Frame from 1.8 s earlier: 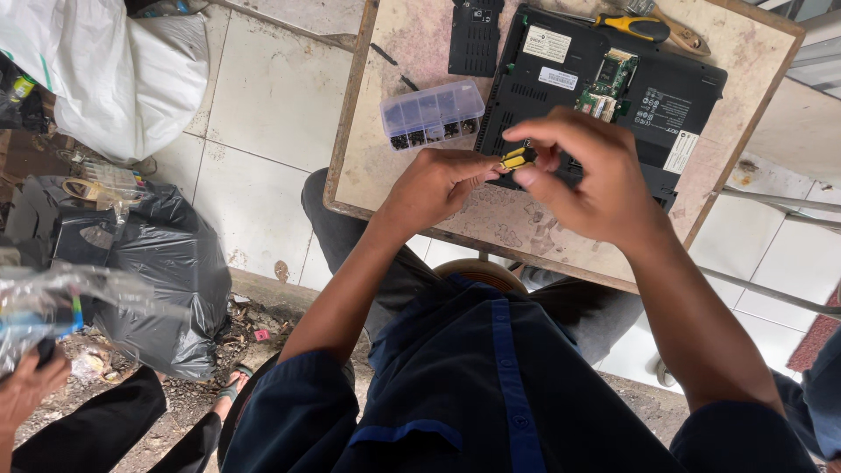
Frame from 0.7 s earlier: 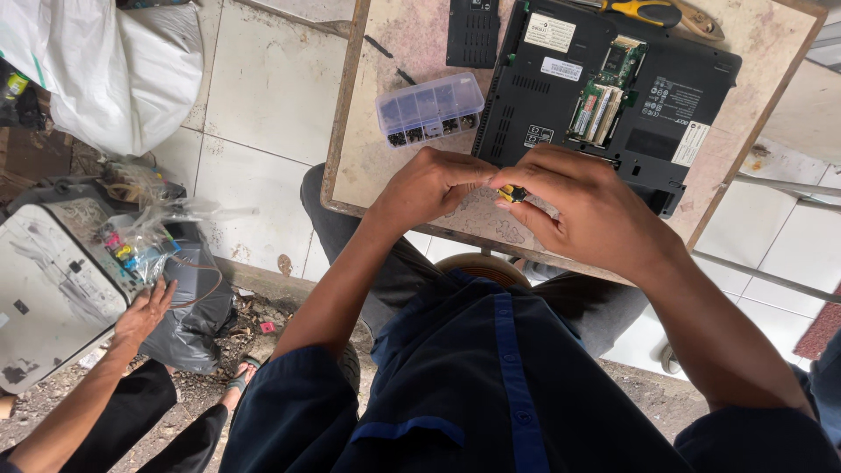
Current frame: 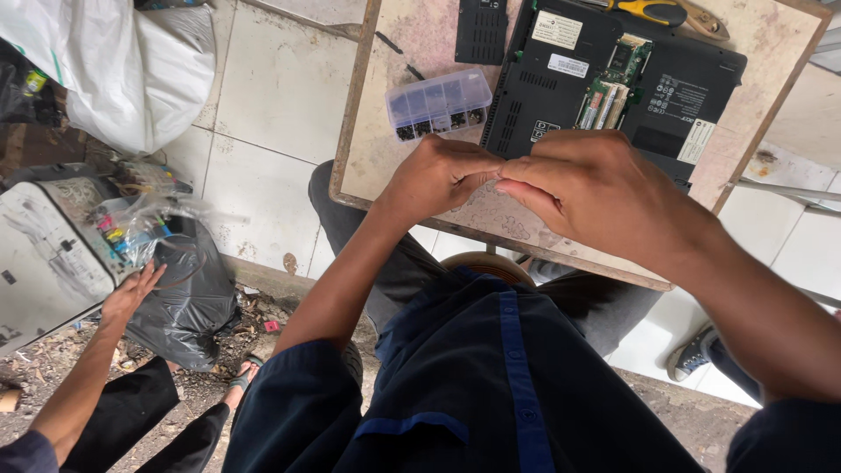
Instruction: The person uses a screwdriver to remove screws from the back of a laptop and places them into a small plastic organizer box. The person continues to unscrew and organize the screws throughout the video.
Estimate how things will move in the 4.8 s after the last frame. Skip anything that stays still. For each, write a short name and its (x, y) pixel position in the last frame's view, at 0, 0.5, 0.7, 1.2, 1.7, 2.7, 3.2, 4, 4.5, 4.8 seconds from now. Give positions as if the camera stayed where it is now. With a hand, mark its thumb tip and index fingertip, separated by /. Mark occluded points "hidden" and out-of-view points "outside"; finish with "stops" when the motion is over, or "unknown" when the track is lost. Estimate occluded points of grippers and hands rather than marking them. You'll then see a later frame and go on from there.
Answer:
small yellow and black screwdriver: (518, 176) (518, 174) (518, 173) (512, 169) (515, 172) (521, 176) (523, 166) (531, 158) (632, 115) (637, 101)
left hand: (500, 174)/(512, 168) (500, 169)/(517, 172) (505, 173)/(512, 171) (512, 167)/(511, 167) (509, 167)/(510, 174) (511, 169)/(510, 167) (512, 167)/(508, 173) (518, 165)/(530, 161) (501, 161)/(484, 121) (512, 165)/(489, 117)
right hand: (504, 190)/(506, 180) (570, 176)/(495, 165) (500, 187)/(548, 183) (504, 184)/(540, 186) (557, 176)/(522, 185) (503, 173)/(521, 171) (519, 177)/(516, 167) (527, 177)/(526, 154) (642, 107)/(648, 104) (655, 92)/(665, 85)

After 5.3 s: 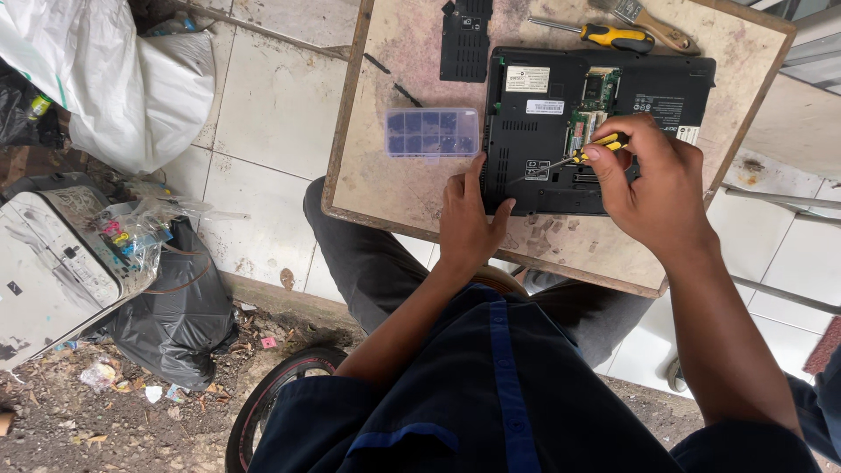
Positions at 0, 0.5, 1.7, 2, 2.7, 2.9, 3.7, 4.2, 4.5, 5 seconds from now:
small yellow and black screwdriver: (587, 152) (578, 153) (505, 196) (516, 187) (510, 185) (513, 184) (523, 178) (520, 177) (517, 168) (513, 176)
black laptop: (597, 131) (590, 148) (579, 165) stops
left hand: (512, 201)/(481, 156) (506, 215)/(499, 182) (499, 230)/(495, 197) (489, 200)/(492, 162) (499, 173)/(498, 190) (500, 174)/(499, 186) (516, 184)/(517, 181) (510, 183)/(516, 185) (516, 187)/(508, 180) (501, 183)/(502, 192)
right hand: (592, 146)/(598, 137) (590, 154)/(596, 142) (499, 202)/(511, 200) (510, 195)/(519, 186) (512, 205)/(507, 200) (503, 187)/(527, 193) (520, 187)/(524, 175) (514, 189)/(523, 173) (521, 190)/(513, 184) (520, 196)/(510, 188)

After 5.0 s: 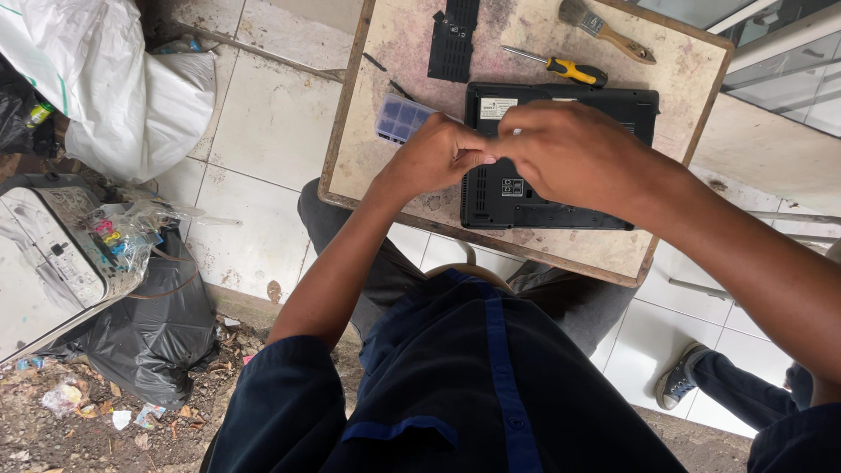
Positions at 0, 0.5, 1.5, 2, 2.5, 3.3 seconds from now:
small yellow and black screwdriver: (502, 141) (499, 146) hidden hidden (494, 157) (501, 156)
left hand: (491, 160)/(492, 166) (496, 158)/(490, 153) (509, 163)/(497, 157) (505, 157)/(503, 159) (495, 163)/(482, 155) (484, 194)/(448, 163)
right hand: (509, 158)/(499, 154) (494, 169)/(483, 143) (502, 153)/(508, 155) (506, 154)/(514, 160) (509, 154)/(513, 162) (509, 161)/(507, 158)

